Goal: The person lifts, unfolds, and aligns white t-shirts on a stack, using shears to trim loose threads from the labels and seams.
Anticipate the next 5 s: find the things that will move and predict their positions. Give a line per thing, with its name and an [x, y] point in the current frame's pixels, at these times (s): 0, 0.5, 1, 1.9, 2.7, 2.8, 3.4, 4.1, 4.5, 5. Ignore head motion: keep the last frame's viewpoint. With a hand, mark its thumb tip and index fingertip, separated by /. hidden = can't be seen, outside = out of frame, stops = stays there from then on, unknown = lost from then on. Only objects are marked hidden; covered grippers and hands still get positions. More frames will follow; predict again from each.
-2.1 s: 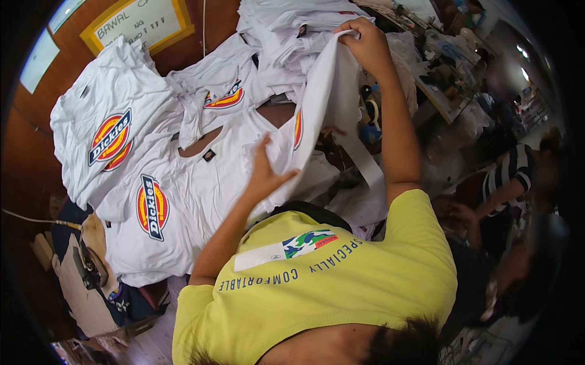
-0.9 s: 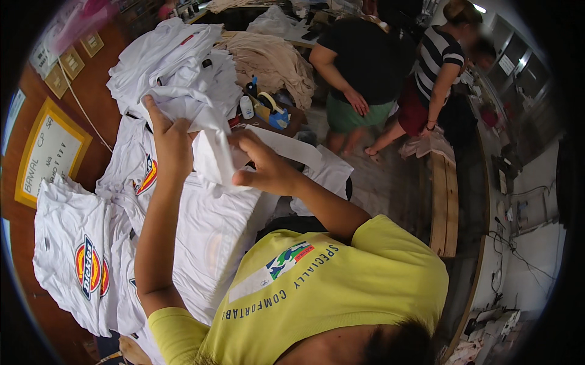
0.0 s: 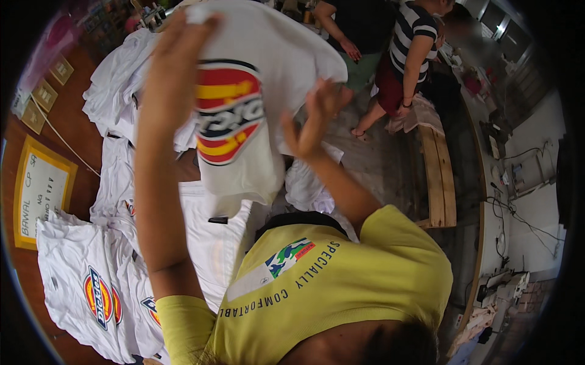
white Dickies tank top: [245, 109] [320, 97] [130, 89] [135, 105] stops
white Dickies tank top: [215, 245] [215, 245] [215, 245] [215, 245] [215, 245] [215, 245] [215, 245] [215, 245] [183, 282] [170, 302]
left hand: [209, 53]/[222, 24] [341, 191]/[372, 184] [233, 187]/[231, 171] [256, 205]/[264, 204] [254, 212]/[261, 213] [254, 214]/[261, 215] [256, 213]/[263, 217] [243, 309]/[238, 315] [238, 304]/[235, 312] [205, 359]/[206, 364]
right hand: [285, 112]/[308, 85] [238, 115]/[251, 70] [131, 61]/[134, 48] [243, 335]/[238, 333] [240, 337]/[234, 335] [240, 339]/[234, 338] [254, 344]/[245, 341] [241, 179]/[237, 172] [246, 192]/[246, 188] [227, 147]/[222, 146]

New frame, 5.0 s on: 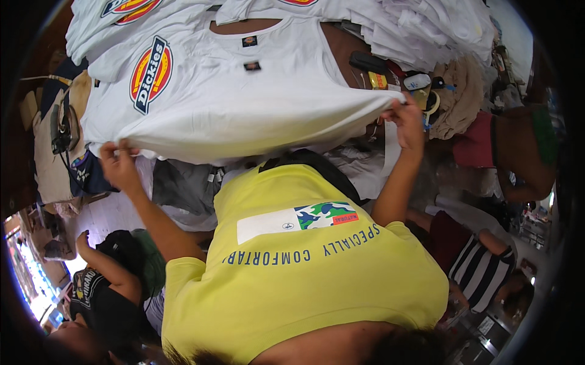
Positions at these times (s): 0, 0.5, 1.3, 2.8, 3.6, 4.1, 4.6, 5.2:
white Dickies tank top: [256, 114] [239, 80] [255, 75] [238, 81] [244, 68] [240, 67] [251, 70] [254, 68]
left hand: [119, 142]/[114, 146] [64, 36]/[62, 31] [158, 127]/[156, 129] [139, 135]/[143, 126] [245, 127]/[245, 105] [216, 129]/[207, 107] [184, 121]/[169, 105] [183, 114]/[171, 102]
right hand: [404, 102]/[399, 95] [439, 30]/[435, 23] [338, 136]/[349, 120] [373, 123]/[369, 116] [280, 118]/[277, 99] [281, 118]/[278, 100] [282, 118]/[279, 100] [346, 103]/[349, 95]

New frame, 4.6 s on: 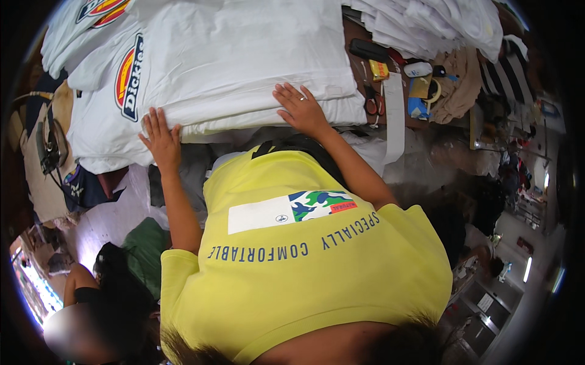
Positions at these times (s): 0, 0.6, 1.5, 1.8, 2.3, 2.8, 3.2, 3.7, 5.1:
white Dickies tank top: [247, 64] [249, 62] [249, 55] [251, 55] [259, 50] [256, 88] [272, 102] [291, 148] [238, 58]
left hand: [178, 123]/[160, 108] [176, 116]/[162, 105] [218, 121]/[218, 109] [229, 104]/[221, 86] [255, 117]/[250, 104] [214, 77]/[207, 53] [228, 124]/[229, 97] [122, 136]/[135, 90] unknown
right hand: [282, 112]/[278, 93] [347, 93]/[350, 84] [338, 93]/[337, 92] [332, 119]/[333, 118] unknown

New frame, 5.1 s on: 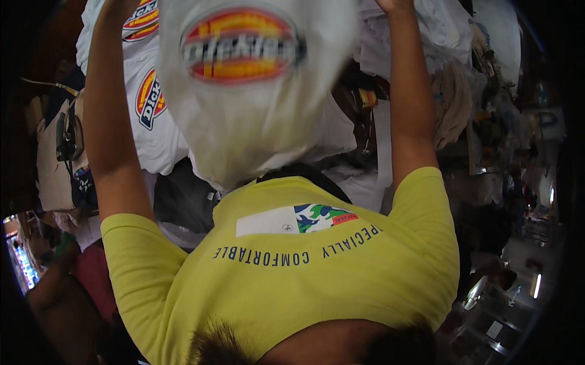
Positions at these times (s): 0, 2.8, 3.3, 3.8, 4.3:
white Dickies tank top: [251, 78] [401, 22] [273, 100] [271, 101] [271, 106]
left hand: outside [55, 45]/[58, 34] [181, 151]/[175, 133] [183, 151]/[174, 143] [181, 150]/[172, 143]
right hand: outside [503, 64]/[501, 58] [365, 148]/[368, 141] [368, 154]/[373, 152] [367, 155]/[372, 153]

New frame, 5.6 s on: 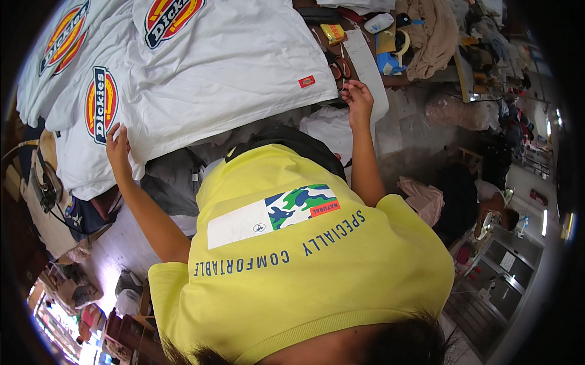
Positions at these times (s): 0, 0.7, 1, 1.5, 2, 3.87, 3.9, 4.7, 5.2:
white Dickies tank top: [219, 68] [210, 61] [227, 94] [222, 73] [225, 87] [216, 114] [208, 93] [223, 90] [222, 91]
left hand: [124, 127]/[120, 123] [108, 122]/[96, 112] [158, 200]/[153, 191] [148, 96]/[137, 86] [131, 146]/[125, 142] [76, 142]/[82, 124] [76, 124]/[83, 107] [128, 54]/[136, 57] [156, 155]/[154, 155]
right hand: [352, 85]/[352, 82] [318, 41]/[321, 40] [343, 123]/[341, 120] [279, 37]/[282, 29] [331, 74]/[332, 60] outside outside outside [335, 94]/[331, 89]

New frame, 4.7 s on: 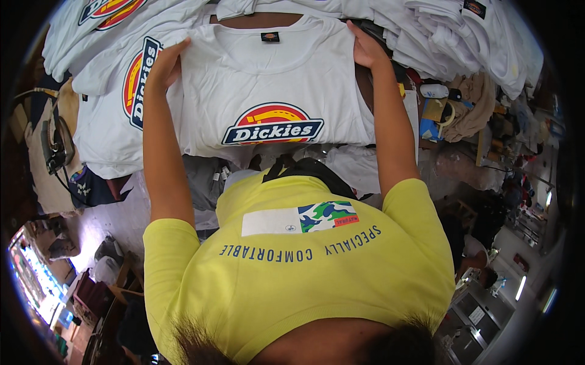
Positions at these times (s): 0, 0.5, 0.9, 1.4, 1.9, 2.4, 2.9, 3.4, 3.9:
white Dickies tank top: [272, 105] [272, 106] [270, 106] [270, 106] [275, 111] [289, 106] [290, 106] [288, 106] [284, 109]
left hand: [189, 39]/[194, 43] [193, 155]/[189, 152] [191, 154]/[191, 156] [172, 159]/[172, 156] [187, 119]/[182, 105] [342, 37]/[339, 46] [308, 3]/[328, 23] [304, 7]/[325, 25] [237, 23]/[270, 27]
right hand: [349, 23]/[333, 28] [378, 145]/[375, 139] [366, 149]/[369, 134] [361, 144]/[367, 137] [362, 152]/[365, 147] [361, 148]/[363, 146] [363, 150]/[365, 149] [362, 148]/[366, 147] [340, 163]/[341, 160]

